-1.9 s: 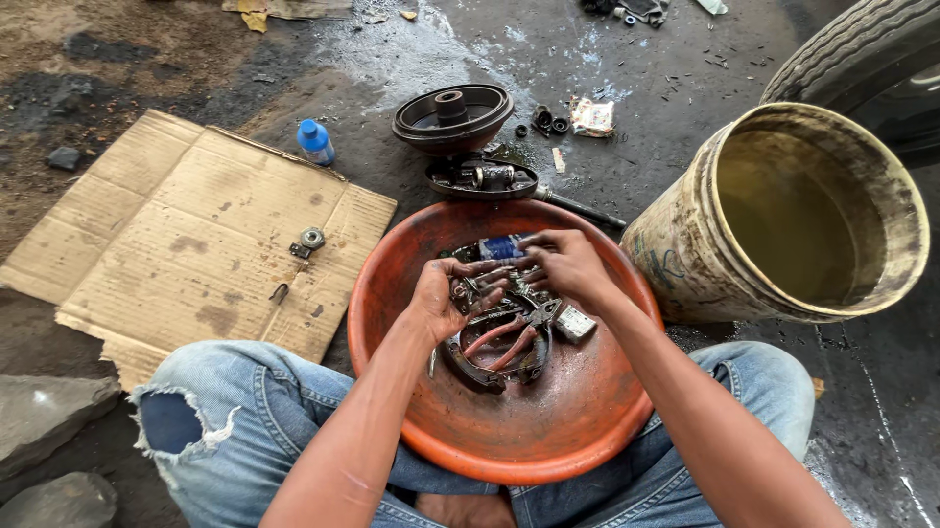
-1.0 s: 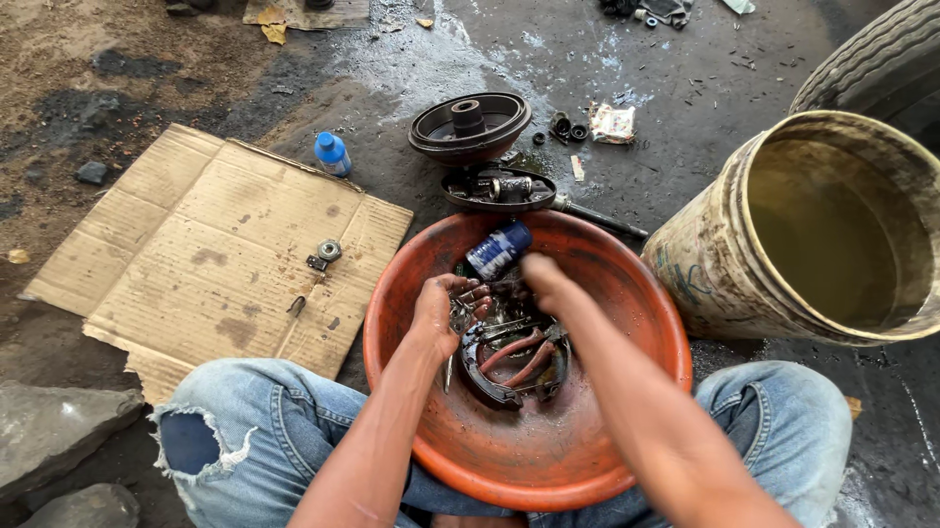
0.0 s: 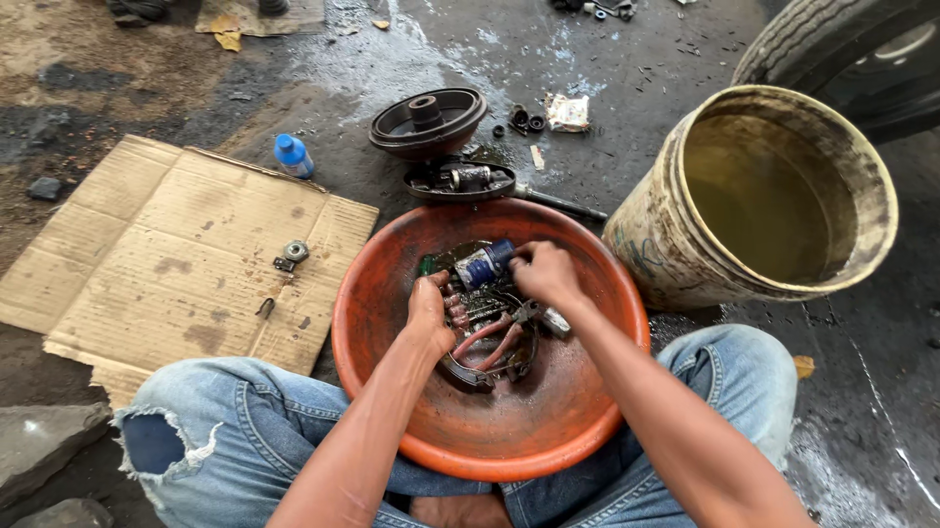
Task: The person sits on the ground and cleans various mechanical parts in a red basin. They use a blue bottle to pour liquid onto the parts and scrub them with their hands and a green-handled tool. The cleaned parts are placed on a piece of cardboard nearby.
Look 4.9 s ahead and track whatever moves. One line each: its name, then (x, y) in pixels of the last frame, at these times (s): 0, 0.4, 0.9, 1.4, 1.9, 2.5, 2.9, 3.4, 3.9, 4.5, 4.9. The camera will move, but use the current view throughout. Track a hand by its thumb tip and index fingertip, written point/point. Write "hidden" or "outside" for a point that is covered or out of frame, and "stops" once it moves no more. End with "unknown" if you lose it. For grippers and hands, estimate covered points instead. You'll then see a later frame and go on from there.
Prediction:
bunch of small metal springs and clips: (452, 307) (448, 305) (463, 300) hidden hidden hidden (468, 295) (465, 304) (438, 297) hidden hidden
left hand: (443, 273)/(443, 289) (437, 268)/(450, 280) (457, 271)/(469, 267) (439, 262)/(468, 270) (449, 253)/(471, 267) (457, 266)/(473, 261) (459, 268)/(476, 262) (459, 268)/(465, 278) (424, 266)/(433, 278) (450, 259)/(472, 264) (455, 257)/(475, 273)
right hand: (515, 263)/(520, 255) (496, 257)/(503, 269) (477, 285)/(465, 277) (459, 279)/(436, 288) (465, 270)/(438, 290) (463, 254)/(467, 241) (507, 253)/(489, 226) (541, 243)/(528, 239) (506, 253)/(498, 258) (459, 251)/(456, 265) (466, 252)/(460, 246)

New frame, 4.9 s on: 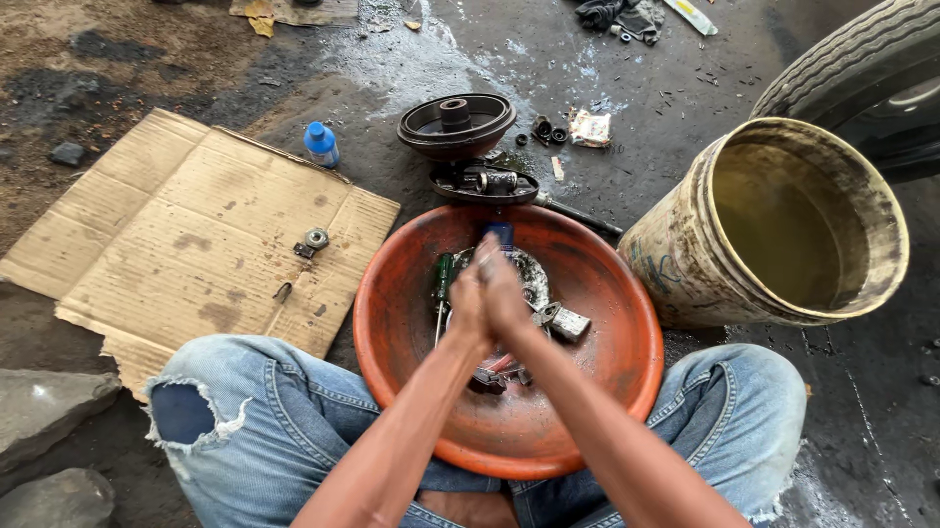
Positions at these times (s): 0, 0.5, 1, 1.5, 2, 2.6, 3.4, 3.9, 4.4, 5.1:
small blue plastic cup: (498, 238) (498, 238) (498, 238) (495, 252) (513, 247) (804, 158) (758, 187) (703, 186) (551, 273) (542, 273)
bunch of small metal springs and clips: hidden hidden (473, 285) (458, 287) (471, 286) (476, 291) (481, 293) (496, 287) (496, 297) (510, 303)
left hand: (483, 252)/(501, 269) (490, 271)/(514, 272) (455, 258)/(479, 257) (440, 255)/(450, 272) (453, 254)/(476, 260) (458, 265)/(488, 269) (463, 263)/(490, 267) (482, 254)/(507, 262) (494, 251)/(488, 270) (510, 273)/(511, 282)
right hand: (494, 248)/(486, 242) (509, 243)/(504, 249) (509, 242)/(505, 224) (518, 257)/(480, 239) (561, 257)/(541, 221) (759, 176)/(812, 154) (744, 215)/(756, 191) (659, 226)/(668, 157) (582, 277)/(541, 223) (573, 275)/(537, 224)

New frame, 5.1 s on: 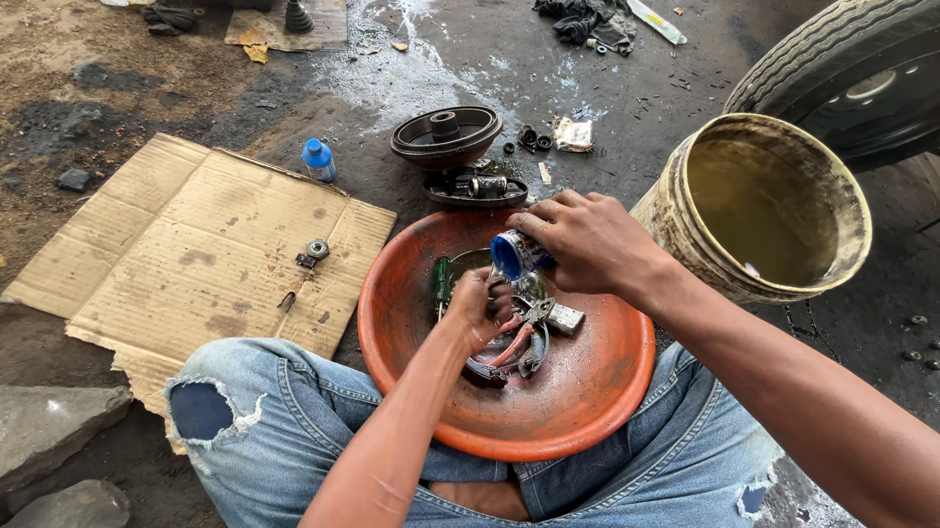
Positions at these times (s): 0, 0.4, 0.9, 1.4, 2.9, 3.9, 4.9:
small blue plastic cup: (515, 254) (519, 256) (553, 237) (539, 246) (551, 246) (560, 248) (558, 253)
bunch of small metal springs and clips: (495, 298) (490, 293) (470, 284) (453, 276) (305, 263) stops
curved brake shoe assembly: (502, 359) (502, 359) (502, 359) (502, 359) (502, 359) (502, 359) (478, 236)
left hand: (494, 270)/(495, 278) (479, 262)/(497, 269) (489, 243)/(484, 267) (457, 274)/(463, 273) (276, 240)/(274, 236) (465, 336)/(453, 319) (431, 229)/(424, 193)
right hand: (549, 265)/(514, 220) (550, 264)/(515, 223) (543, 272)/(551, 223) (532, 279)/(539, 235) (536, 278)/(554, 224) (545, 277)/(556, 218) (543, 280)/(554, 249)

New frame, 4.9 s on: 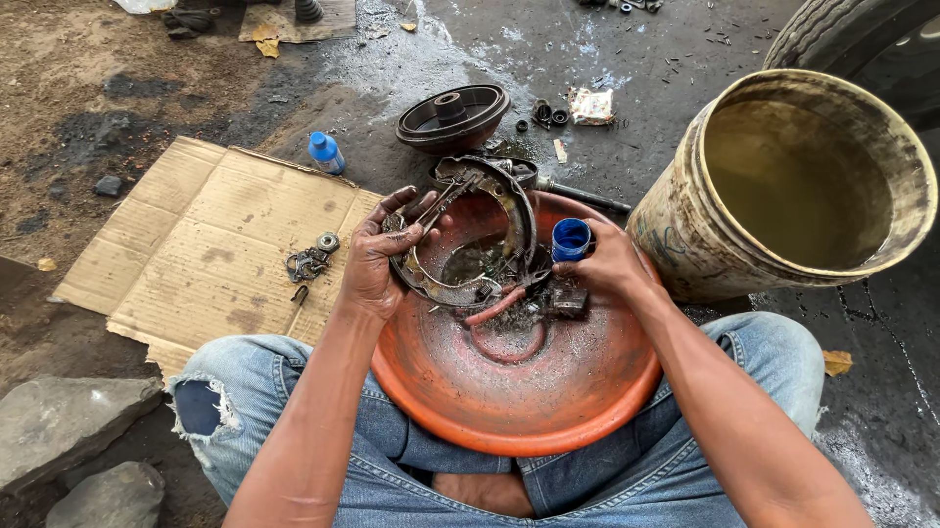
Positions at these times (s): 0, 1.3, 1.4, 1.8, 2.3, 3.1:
curved brake shoe assembly: (464, 235) (454, 236) (454, 239) (445, 263) (475, 260) (483, 328)
left hand: (418, 228)/(412, 189) (418, 228)/(416, 196) (419, 229)/(414, 197) (429, 236)/(425, 216) (434, 258)/(441, 212) (457, 323)/(451, 328)

